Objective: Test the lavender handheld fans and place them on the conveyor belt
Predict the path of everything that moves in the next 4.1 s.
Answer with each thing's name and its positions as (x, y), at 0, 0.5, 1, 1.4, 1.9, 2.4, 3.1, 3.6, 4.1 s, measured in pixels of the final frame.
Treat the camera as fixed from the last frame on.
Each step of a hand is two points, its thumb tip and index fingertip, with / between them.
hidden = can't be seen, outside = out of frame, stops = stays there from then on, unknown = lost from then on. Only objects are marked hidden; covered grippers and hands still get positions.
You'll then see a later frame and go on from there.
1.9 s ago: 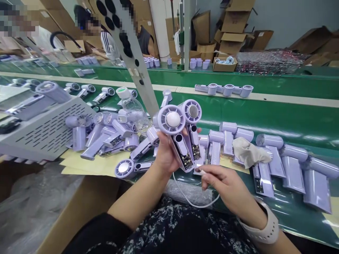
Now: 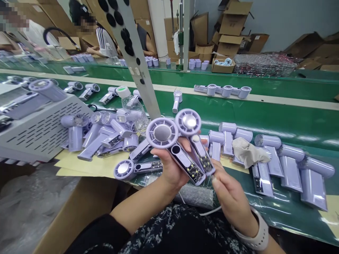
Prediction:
lavender handheld fan: (174, 147) (195, 163) (196, 167) (214, 177) (200, 152) (206, 154) (203, 153) (202, 158) (203, 154)
lavender handheld fan: (194, 139) (215, 165) (215, 178) (231, 146) (246, 161) (238, 158) (241, 165) (235, 165) (239, 166)
crumpled off-white cloth: (248, 152) (247, 148) (225, 149) (252, 154) stops
left hand: (151, 143)/(185, 149) (184, 147)/(203, 171) (185, 150)/(203, 180) (211, 195)/(214, 171) (212, 173)/(207, 153) (215, 173)/(211, 161) (212, 169)/(208, 158) (211, 172)/(210, 159) (210, 174)/(208, 156)
right hand: (210, 183)/(212, 198) (246, 143)/(238, 146) (228, 140)/(215, 145) (223, 178)/(214, 147) (242, 176)/(231, 163) (232, 170)/(227, 162) (236, 174)/(230, 164) (233, 172)/(226, 164) (241, 168)/(228, 165)

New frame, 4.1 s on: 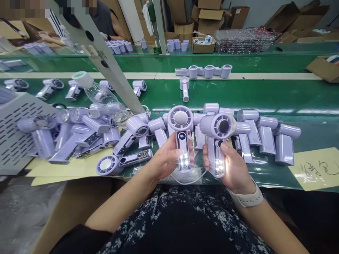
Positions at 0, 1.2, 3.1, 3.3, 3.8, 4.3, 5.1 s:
lavender handheld fan: (182, 135) (189, 141) hidden (154, 153) (237, 111) hidden hidden
lavender handheld fan: (218, 141) (219, 146) hidden (303, 145) (244, 133) hidden hidden
lavender handheld fan: (122, 162) (122, 162) (122, 162) (122, 162) (122, 162) (119, 163) (125, 136)
lavender handheld fan: (184, 88) (184, 88) (184, 88) (184, 88) (184, 88) (184, 88) (171, 120)
left hand: (189, 152)/(189, 137) (187, 136)/(183, 141) unknown
right hand: (219, 142)/(208, 142) (228, 139)/(211, 142) unknown

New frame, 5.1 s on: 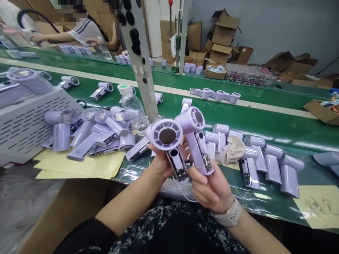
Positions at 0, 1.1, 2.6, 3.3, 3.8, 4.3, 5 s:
lavender handheld fan: (171, 146) (180, 144) (167, 146) (193, 144) (180, 140) (212, 158) (205, 154)
lavender handheld fan: (196, 136) (196, 135) (188, 140) (208, 144) (247, 158) (233, 161) (231, 163)
white charging cable: (188, 199) (196, 211) (197, 210) (212, 203) (206, 198) stops
left hand: (150, 145)/(182, 146) (159, 135)/(187, 144) (146, 130)/(176, 147) (185, 145)/(195, 140) (183, 146)/(183, 134) (219, 178)/(212, 164) (211, 166)/(204, 155)
right hand: (205, 152)/(194, 170) (201, 173)/(195, 185) (193, 177)/(193, 190) (225, 167)/(223, 173) (235, 167)/(229, 158) (224, 174)/(224, 157) (226, 171)/(220, 163)

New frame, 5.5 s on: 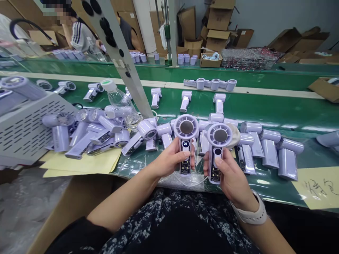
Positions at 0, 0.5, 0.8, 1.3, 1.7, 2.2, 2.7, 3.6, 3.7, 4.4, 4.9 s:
lavender handheld fan: (185, 141) (186, 142) (187, 142) (187, 144) (188, 145) (189, 143) (179, 151) (186, 177) (184, 175) (193, 153) (187, 149)
lavender handheld fan: (217, 150) (220, 149) (220, 150) (219, 152) (218, 151) (216, 152) (197, 154) (203, 181) (202, 178) (209, 157) (206, 144)
crumpled off-white cloth: (234, 136) (234, 136) (234, 136) (234, 136) (234, 136) (234, 136) (225, 138) (199, 148) (195, 145) (231, 130) (231, 130)
left hand: (194, 152)/(192, 146) (195, 152)/(192, 146) (196, 158)/(194, 147) (196, 159)/(193, 147) (196, 160)/(192, 149) (194, 156)/(193, 147) (175, 140)/(187, 155) (189, 151)/(197, 177) (187, 152)/(195, 177) (177, 139)/(196, 162) (182, 144)/(196, 152)
right hand: (215, 154)/(211, 151) (217, 155)/(211, 149) (217, 155)/(212, 151) (216, 155)/(211, 154) (216, 155)/(210, 155) (217, 154)/(212, 142) (230, 135)/(228, 139) (190, 155)/(183, 146) (184, 146)/(186, 149) (189, 167)/(217, 126) (201, 153)/(204, 136)

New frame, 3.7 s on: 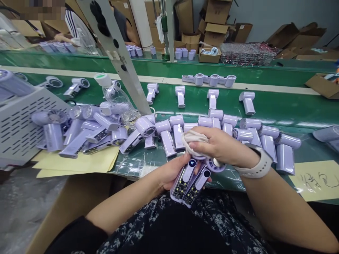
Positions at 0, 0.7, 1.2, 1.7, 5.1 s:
lavender handheld fan: (185, 174) (193, 151) (188, 147) (197, 144) hidden
lavender handheld fan: (202, 176) (210, 155) (207, 142) (227, 148) hidden
crumpled off-white cloth: (195, 143) (230, 127) stops
left hand: (187, 150)/(196, 175) (177, 138)/(197, 160) (183, 142)/(197, 151) (193, 144)/(208, 134) unknown
right hand: (185, 144)/(186, 147) (190, 166)/(217, 123) (202, 151)/(204, 134) (232, 150)/(221, 141) (260, 104)/(263, 101)

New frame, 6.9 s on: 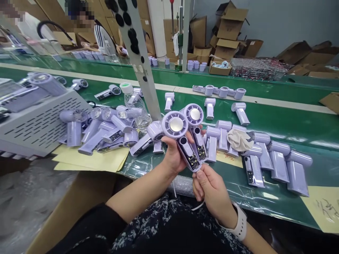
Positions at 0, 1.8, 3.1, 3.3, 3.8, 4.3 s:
lavender handheld fan: (196, 129) (245, 149) (232, 159) (233, 158) (238, 156) (238, 156)
lavender handheld fan: (181, 138) (185, 133) (193, 150) (196, 146) (192, 145) (193, 144)
white charging cable: (197, 207) (202, 194) stops
left hand: (163, 135)/(192, 144) (191, 141)/(195, 136) (206, 161)/(204, 150) (207, 159)/(203, 150) (203, 157)/(203, 145) (207, 164)/(201, 146)
right hand: (198, 167)/(194, 180) (230, 163)/(228, 155) (229, 165)/(222, 163) (228, 164)/(221, 162) (234, 164)/(226, 162) (234, 163)/(226, 160)

